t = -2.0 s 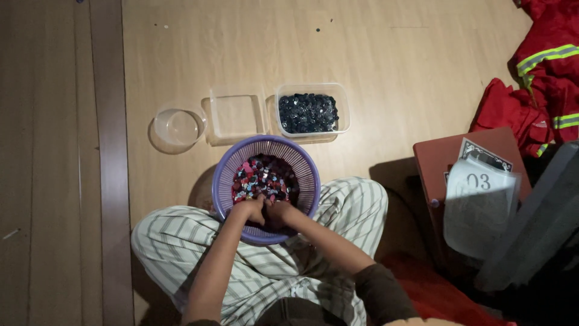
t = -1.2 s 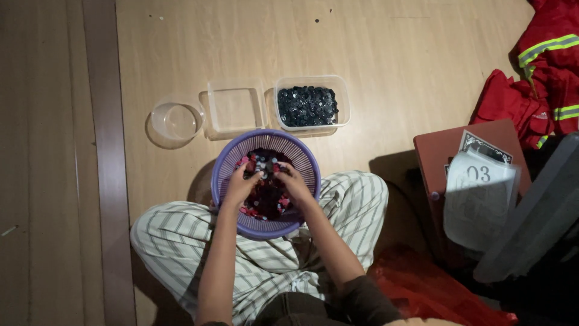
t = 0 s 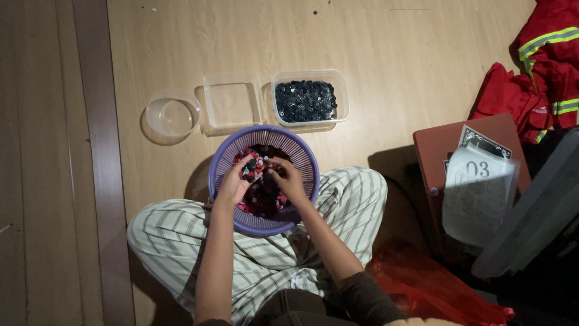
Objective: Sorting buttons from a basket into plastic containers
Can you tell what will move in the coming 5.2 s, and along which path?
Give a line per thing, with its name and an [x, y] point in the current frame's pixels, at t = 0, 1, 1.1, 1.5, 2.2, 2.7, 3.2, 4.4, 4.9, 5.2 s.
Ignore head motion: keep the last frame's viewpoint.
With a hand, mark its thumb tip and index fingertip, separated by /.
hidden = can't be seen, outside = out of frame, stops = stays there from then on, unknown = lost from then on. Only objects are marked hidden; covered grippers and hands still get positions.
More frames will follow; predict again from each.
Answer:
handful of mixed buttons: [254, 168] [260, 174] [260, 174] [262, 167] [263, 168] [263, 169] [265, 168] [256, 171] [260, 184] [263, 190]
left hand: [247, 157]/[254, 155] [257, 171]/[262, 159] [259, 168]/[267, 159] [254, 162]/[261, 163] [256, 164]/[262, 159] [252, 162]/[260, 157] [254, 162]/[263, 156] [256, 167]/[262, 161] [302, 112]/[290, 101] [286, 115]/[274, 104]
right hand: [267, 170]/[268, 159] [266, 171]/[268, 168] [269, 170]/[272, 167] [273, 169]/[276, 165] [273, 169]/[276, 166] [274, 166]/[278, 164] [276, 166]/[279, 163] [288, 134]/[292, 123] [258, 199]/[262, 188] [262, 200]/[263, 186]

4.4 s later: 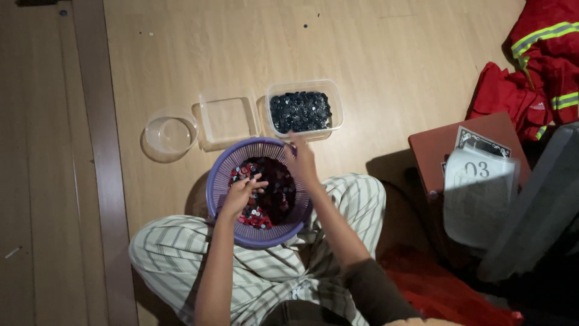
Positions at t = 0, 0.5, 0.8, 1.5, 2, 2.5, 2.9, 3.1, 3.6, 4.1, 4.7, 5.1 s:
handful of mixed buttons: [253, 184] [259, 196] [262, 202] [269, 215] [264, 189] [267, 186] [261, 187] [256, 188] [260, 190] [261, 192] [261, 185] [261, 184]
left hand: [254, 179]/[260, 173] [294, 124]/[282, 114] [279, 128]/[267, 117] [268, 227]/[269, 210] [261, 190]/[260, 183] [252, 181]/[259, 176] [249, 185]/[258, 173] [247, 182]/[258, 173] [256, 191]/[264, 175] [258, 190]/[255, 169] [252, 184]/[261, 179] [257, 186]/[260, 168]
right hand: [283, 146]/[286, 135] [257, 211]/[261, 200] [262, 212]/[262, 198] [274, 225]/[271, 217] [269, 193]/[269, 185] [277, 179]/[272, 173] [274, 180]/[272, 172] [267, 186]/[267, 174] [261, 194]/[262, 186] [270, 185]/[269, 180] [275, 181]/[271, 176] [274, 182]/[270, 176]

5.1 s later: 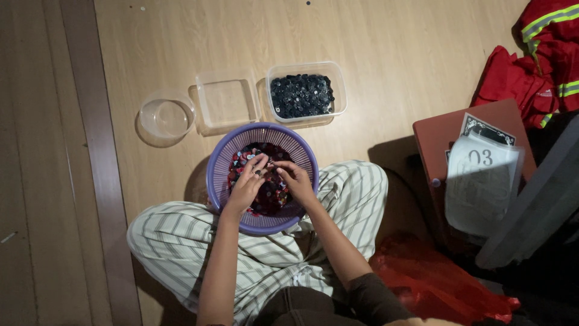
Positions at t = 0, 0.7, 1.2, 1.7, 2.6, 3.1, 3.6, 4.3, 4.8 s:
left hand: [259, 172]/[262, 154] [252, 175]/[259, 159] [254, 176]/[260, 155] [293, 114]/[289, 97] [270, 175]/[268, 167] [268, 173]/[267, 168] [266, 171]/[269, 165] [263, 169]/[263, 166] [264, 170]/[263, 167]
right hand: [277, 168]/[273, 162] [278, 169]/[275, 162] [275, 169]/[273, 163] [271, 171]/[269, 167] [273, 171]/[270, 164] [274, 169]/[272, 165] [276, 169]/[274, 163] [278, 166]/[275, 162] [292, 139]/[290, 138]

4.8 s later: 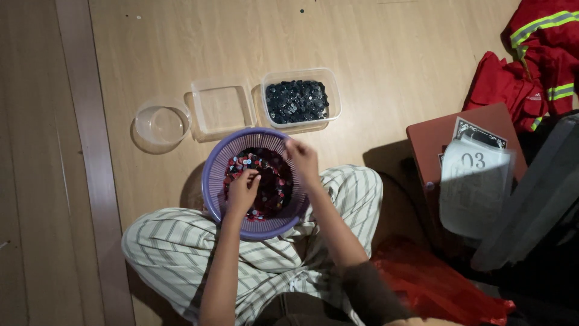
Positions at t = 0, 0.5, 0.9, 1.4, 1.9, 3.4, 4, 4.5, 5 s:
handful of mixed buttons: [253, 177] [260, 191] [264, 200] [257, 178] [261, 177] [268, 177] [272, 180] [272, 182] [268, 189]
left hand: [260, 176]/[258, 173] [256, 199]/[251, 180] [260, 218]/[262, 202] [252, 181]/[248, 170] [255, 177]/[251, 166] [261, 176]/[259, 175] [267, 187]/[266, 183] [275, 188]/[273, 183] [271, 191]/[269, 183]
right hand: [287, 145]/[285, 143] [261, 184]/[261, 174] [270, 208]/[262, 201] [262, 185]/[261, 171] [274, 172]/[266, 163] [273, 173]/[266, 170] [283, 165]/[272, 161] [279, 170]/[267, 165] [270, 180]/[258, 176]

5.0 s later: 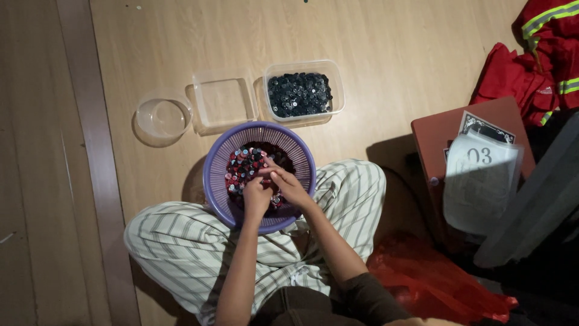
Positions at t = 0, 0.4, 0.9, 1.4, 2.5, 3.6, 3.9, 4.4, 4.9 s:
handful of mixed buttons: [269, 182] [246, 185] [280, 121] [260, 186] [266, 176] [255, 186] [262, 172] [265, 184] [266, 194]
left hand: [272, 184]/[270, 176] [253, 188]/[250, 184] [291, 124]/[286, 112] [251, 159]/[249, 151] [267, 180]/[265, 174] [262, 186]/[255, 185] [273, 172]/[264, 170] [296, 132]/[278, 105] [256, 170]/[248, 161]
right hand: [270, 174]/[259, 169] [268, 192]/[263, 180] [256, 210]/[258, 202] [254, 194]/[250, 188] [269, 173]/[265, 165] [290, 119]/[299, 104] [280, 151]/[282, 137] [265, 188]/[260, 172] [268, 208]/[269, 201]

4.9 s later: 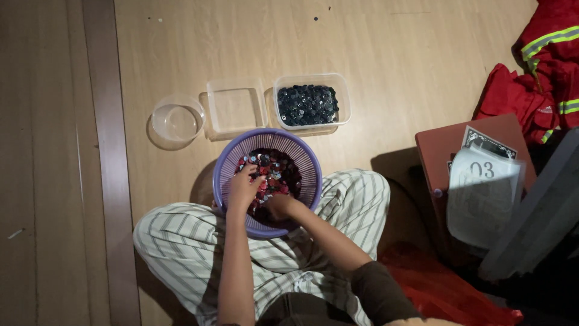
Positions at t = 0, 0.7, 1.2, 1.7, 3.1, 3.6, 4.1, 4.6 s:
handful of mixed buttons: [271, 201] [262, 168] [266, 185] [258, 157] [267, 176] [268, 178] [269, 179] [277, 176]
left hand: [264, 176]/[256, 167] [241, 175]/[247, 166] [240, 176]/[247, 167] [241, 176]/[246, 166] [267, 181]/[261, 170] [270, 182]/[266, 177] [268, 186]/[265, 180] [258, 181]/[255, 177]
right hand: [273, 215]/[273, 208] [263, 172]/[265, 172] [269, 194]/[267, 192] [257, 158]/[257, 151] [269, 175]/[265, 167] [272, 173]/[264, 166] [271, 177]/[267, 161] [279, 175]/[278, 159]

